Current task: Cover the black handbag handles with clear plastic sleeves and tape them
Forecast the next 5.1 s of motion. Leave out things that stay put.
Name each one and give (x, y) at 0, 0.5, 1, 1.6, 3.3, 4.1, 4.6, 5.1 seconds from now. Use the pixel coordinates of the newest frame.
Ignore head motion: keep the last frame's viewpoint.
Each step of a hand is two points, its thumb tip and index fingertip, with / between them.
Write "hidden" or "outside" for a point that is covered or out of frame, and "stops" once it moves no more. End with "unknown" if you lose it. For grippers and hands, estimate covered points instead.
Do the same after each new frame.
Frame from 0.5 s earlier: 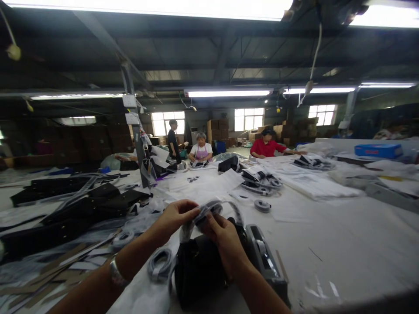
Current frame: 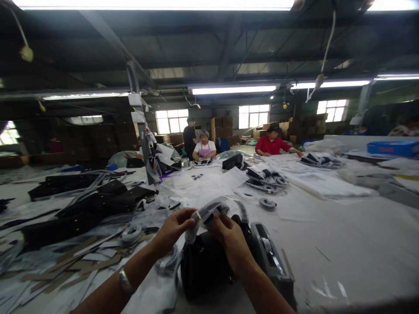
bunch of cardboard strips: hidden hidden hidden hidden hidden (99, 256) (103, 244) (123, 171)
left hand: (198, 218)/(200, 212) (203, 204)/(205, 205) (209, 209)/(205, 207) (209, 213)/(209, 220) unknown

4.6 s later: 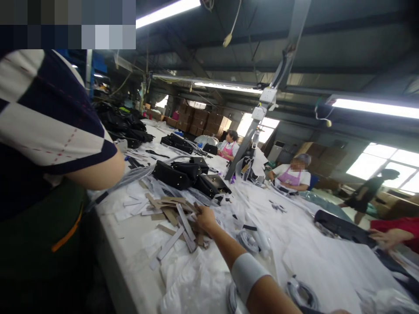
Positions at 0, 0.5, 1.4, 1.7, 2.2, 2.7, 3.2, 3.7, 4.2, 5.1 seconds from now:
bunch of cardboard strips: (193, 218) (330, 194) hidden hidden hidden hidden hidden hidden hidden hidden
right hand: (193, 213)/(196, 210) (294, 187)/(287, 185) outside outside outside outside outside outside unknown

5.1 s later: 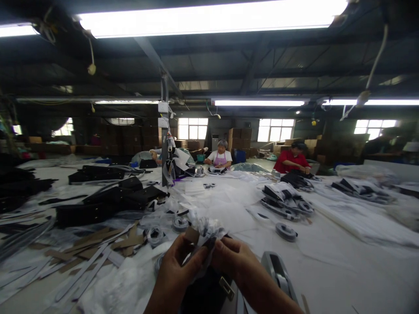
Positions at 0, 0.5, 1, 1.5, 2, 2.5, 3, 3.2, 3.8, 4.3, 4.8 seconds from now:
black handbag: (206, 290) (207, 287) (209, 288) (217, 286) (218, 291) (210, 297) (210, 295) (211, 293) (211, 293) (200, 304) (193, 301)
coiled strap in clear plastic: (208, 234) (210, 234) (213, 236) (217, 240) (218, 238) (210, 241) (208, 241) (209, 240) (211, 239) (216, 243) (209, 240)
brown and white cardboard strip: (194, 237) (203, 251) (200, 252) (198, 256) (201, 246) (198, 259) (199, 258) (201, 257) (203, 255) (203, 257) (198, 253)
piece of clear tape: hidden hidden hidden hidden hidden hidden (295, 299) (300, 300) outside (206, 263) (199, 256)
left hand: (209, 246)/(203, 236) (206, 250)/(201, 244) (202, 256)/(202, 250) (191, 265)/(197, 250) (193, 273)/(202, 246) (205, 257)/(201, 247) (204, 258)/(198, 248) (203, 257)/(198, 246) (204, 252)/(200, 245) (207, 267)/(204, 257) (200, 257)/(201, 253)
right hand: (219, 237)/(205, 246) (211, 252)/(206, 240) (204, 251)/(203, 241) (201, 252)/(207, 232) (208, 258)/(204, 243) (245, 263)/(242, 255) (299, 302)/(294, 311) outside outside (208, 263)/(211, 281) (201, 257)/(205, 269)

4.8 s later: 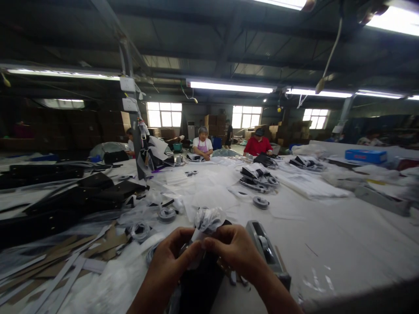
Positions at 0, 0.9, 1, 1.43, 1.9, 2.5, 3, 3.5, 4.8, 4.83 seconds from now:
black handbag: (202, 281) (209, 279) (213, 279) (227, 276) (231, 270) (229, 276) (227, 282) (221, 287) (212, 309) (211, 311)
coiled strap in clear plastic: (208, 222) (213, 232) (216, 230) (217, 233) (210, 231) (212, 233) (215, 234) (212, 234) (201, 221) (201, 222)
brown and white cardboard strip: (198, 237) (203, 250) (205, 250) (210, 254) (207, 245) (208, 248) (209, 250) (207, 250) (199, 236) (199, 237)
left hand: (203, 240)/(201, 236) (205, 254)/(200, 242) (207, 252)/(202, 240) (212, 247)/(203, 242) (208, 239)/(203, 233) (208, 243)/(201, 236) (209, 248)/(205, 245) (207, 248)/(205, 242) (199, 248)/(200, 239) (201, 248)/(201, 240)
right hand: (203, 240)/(207, 250) (224, 248)/(228, 245) (224, 244)/(230, 242) (236, 225)/(235, 223) (220, 252)/(217, 239) (223, 258)/(217, 249) (218, 251)/(208, 252) (213, 244)/(212, 239) (206, 215)/(206, 204) (206, 216)/(206, 205)

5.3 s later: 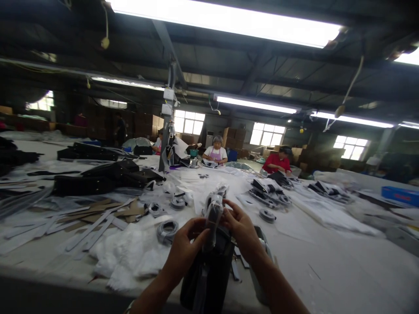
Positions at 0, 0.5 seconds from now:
left hand: (210, 228)/(209, 222) (218, 211)/(213, 196)
right hand: (223, 206)/(221, 199) (224, 235)/(221, 223)

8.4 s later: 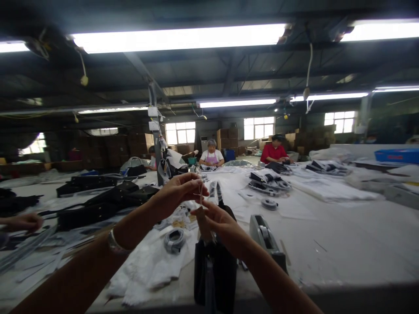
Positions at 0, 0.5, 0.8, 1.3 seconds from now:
brown hang tag with string: (204, 223) (224, 244) (226, 251) (239, 251)
left hand: (203, 182)/(202, 186) (195, 198)/(195, 202) (202, 199)/(201, 200) (230, 209)/(230, 215)
right hand: (202, 216)/(194, 201) (222, 229)/(219, 217) (221, 236)/(217, 224) (234, 232)/(226, 225)

